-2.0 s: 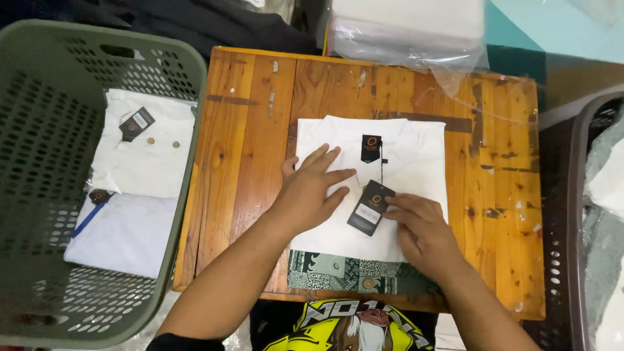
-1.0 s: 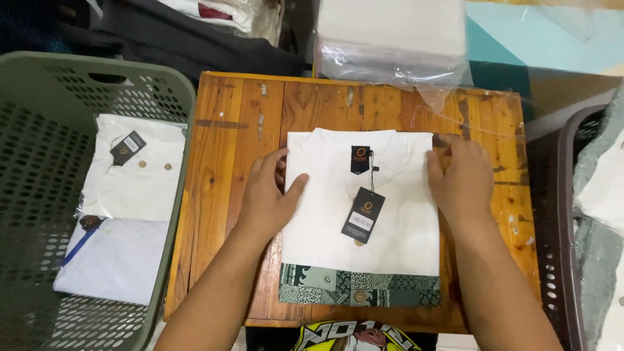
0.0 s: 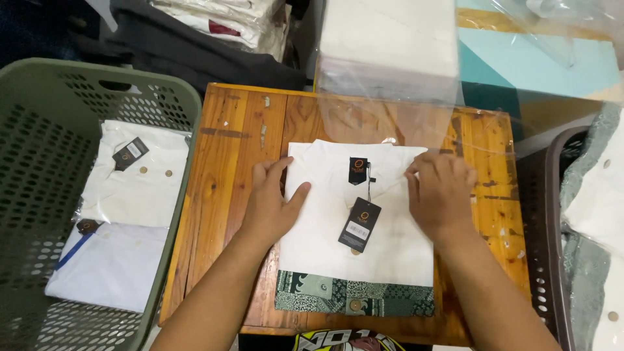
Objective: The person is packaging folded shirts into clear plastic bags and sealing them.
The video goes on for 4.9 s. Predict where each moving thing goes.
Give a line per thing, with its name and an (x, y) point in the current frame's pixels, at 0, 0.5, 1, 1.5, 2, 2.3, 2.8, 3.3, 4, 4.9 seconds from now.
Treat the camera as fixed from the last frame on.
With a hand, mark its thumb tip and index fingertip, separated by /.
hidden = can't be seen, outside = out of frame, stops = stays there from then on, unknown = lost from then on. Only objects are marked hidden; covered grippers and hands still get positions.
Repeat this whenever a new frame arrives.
clear plastic bag: (388, 83) (369, 183) (358, 204) (359, 207) (363, 204) (372, 202) (460, 148) (466, 129) (365, 121) (353, 140)
left hand: (307, 187)/(290, 164) (306, 192)/(302, 167) (287, 196)/(288, 158) (283, 193)/(262, 149) (278, 188)/(280, 175) (286, 202)/(290, 187) (312, 141)/(317, 138) (356, 186)/(368, 160) (315, 145)/(309, 141) (306, 168)/(306, 164)
right hand: (412, 174)/(416, 174) (325, 286)/(328, 282) (423, 199)/(451, 178) (436, 196)/(433, 192) (439, 195)/(439, 189) (454, 188)/(454, 177) (507, 202)/(512, 198) (391, 210)/(380, 216) (397, 194)/(401, 181) (402, 185)/(418, 177)

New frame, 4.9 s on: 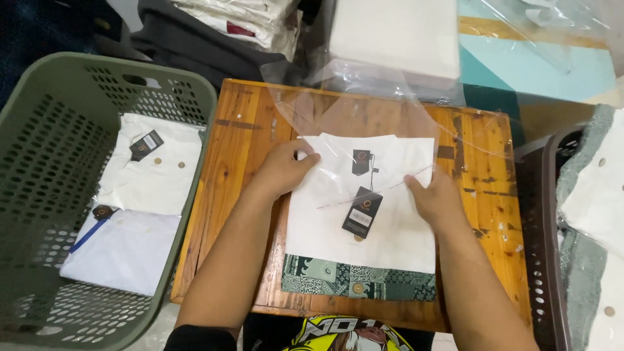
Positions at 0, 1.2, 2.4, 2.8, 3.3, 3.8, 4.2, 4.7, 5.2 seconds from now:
folded white shirt with green patterned band and tag: (362, 214) (375, 221) (382, 223) (413, 228) (424, 228) (406, 240) (418, 232) (409, 237) (399, 235)
clear plastic bag: (359, 132) (340, 118) (343, 122) (349, 126) (360, 136) (334, 119) (338, 126) (342, 125) (347, 118)
left hand: (315, 155)/(315, 153) (321, 155)/(323, 159) (321, 139)/(325, 142) (310, 145)/(303, 139) (374, 213)/(371, 168) (344, 160)/(348, 153) (358, 181)/(360, 176) (353, 170)/(358, 168) (358, 164)/(369, 154)
right hand: (405, 176)/(420, 170) (361, 196)/(365, 174) (352, 197)/(359, 198) (399, 197)/(407, 200) (426, 193)/(433, 197) (398, 218)/(409, 227) (424, 202)/(430, 208) (405, 209)/(412, 213) (388, 204)/(393, 208)

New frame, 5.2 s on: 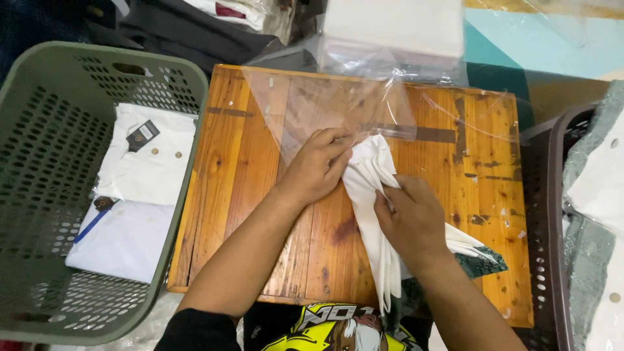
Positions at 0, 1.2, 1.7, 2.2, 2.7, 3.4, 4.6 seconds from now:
folded white shirt with green patterned band and tag: (392, 222) (381, 214) (380, 213) (373, 219) stops
clear plastic bag: (336, 102) (371, 92) (374, 96) (394, 107) (395, 108) (402, 122) (393, 123)
left hand: (349, 150)/(360, 139) (361, 168)/(376, 151) (356, 170)/(371, 148) (330, 154)/(333, 136) (342, 155)/(316, 130) (324, 127)/(328, 124) (332, 148)/(316, 129)
right hand: (380, 191)/(386, 195) (374, 164)/(382, 164) (408, 169)/(411, 160) (425, 206)/(431, 205) (429, 138)/(440, 134) (425, 160)/(435, 140) (431, 157)/(435, 135)

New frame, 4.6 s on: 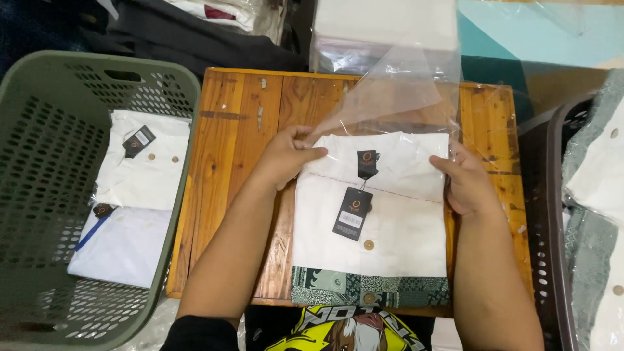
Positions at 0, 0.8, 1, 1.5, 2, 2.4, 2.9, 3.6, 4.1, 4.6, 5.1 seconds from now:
folded white shirt with green patterned band and tag: (371, 219) (365, 218) (365, 219) (365, 218) (364, 225) (365, 226) (367, 224) (366, 225) (365, 226) (364, 227) (365, 231)
clear plastic bag: (388, 122) (389, 116) (388, 113) (384, 111) (378, 121) (381, 128) (386, 124) (387, 129) (386, 127) (386, 128) (385, 136)
left hand: (327, 149)/(311, 131) (323, 136)/(315, 124) (338, 167)/(310, 125) (346, 172)/(319, 138) (329, 179)/(323, 164) (323, 164)/(325, 169) (329, 153)/(325, 160) (328, 155)/(321, 143) (324, 154)/(313, 142) (343, 170)/(327, 155) (345, 189)/(332, 148)
right hand: (428, 155)/(431, 133) (431, 146)/(430, 136) (436, 145)/(433, 133) (417, 160)/(427, 131) (413, 163)/(417, 152) (418, 180)/(420, 163) (434, 159)/(428, 153) (429, 163)/(430, 153) (434, 162)/(428, 151) (427, 170)/(427, 153) (417, 188)/(424, 163)

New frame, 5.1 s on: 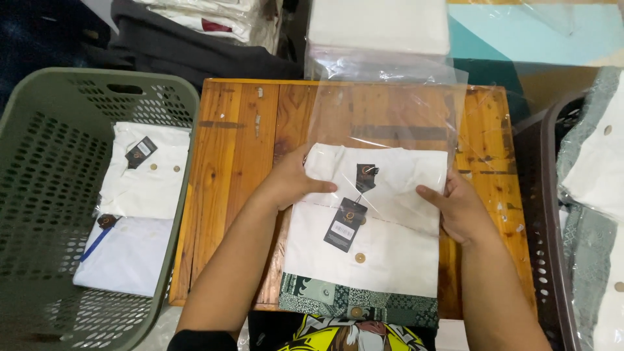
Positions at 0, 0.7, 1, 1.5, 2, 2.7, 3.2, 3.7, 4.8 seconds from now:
clear plastic bag: (380, 139) (372, 146) (369, 149) (371, 150) (373, 143) (367, 153) (368, 147) (370, 144) (368, 183)
left hand: (341, 193)/(328, 153) (306, 181)/(314, 182) (305, 173)/(315, 168) (309, 173)/(318, 165) (309, 181)/(322, 167) (316, 173)/(324, 170) (316, 171)/(323, 170) (310, 176)/(320, 170) (315, 197)/(323, 195)
right hand: (413, 190)/(420, 165) (429, 183)/(423, 173) (434, 172)/(424, 175) (427, 167)/(424, 157) (431, 184)/(424, 162) (427, 175)/(411, 166) (425, 175)/(412, 166) (427, 177)/(415, 164) (429, 201)/(415, 183)

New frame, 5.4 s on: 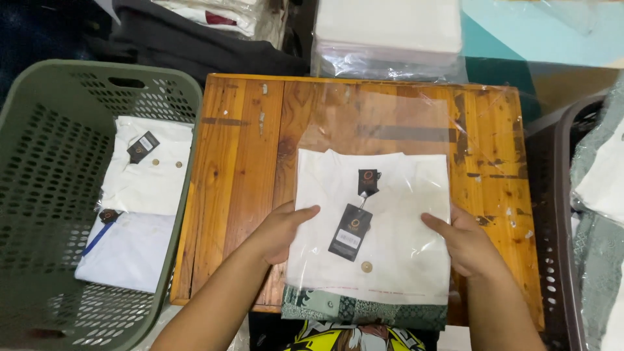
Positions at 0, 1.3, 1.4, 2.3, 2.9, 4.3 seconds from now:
folded white shirt with green patterned band and tag: (370, 238) (366, 180) (366, 181) (365, 182) (365, 182) (361, 174)
clear plastic bag: (373, 190) (370, 137) (370, 138) (371, 134) (366, 131) (365, 128)
left hand: (318, 206)/(324, 207) (314, 170)/(302, 146) (318, 174)/(305, 146) (347, 205)/(353, 198) (355, 210)/(362, 200) (307, 175)/(310, 178)
right hand: (427, 215)/(421, 196) (433, 161)/(443, 143) (430, 162)/(441, 145) (346, 264)/(342, 237) (346, 253)/(343, 220) (405, 235)/(437, 210)

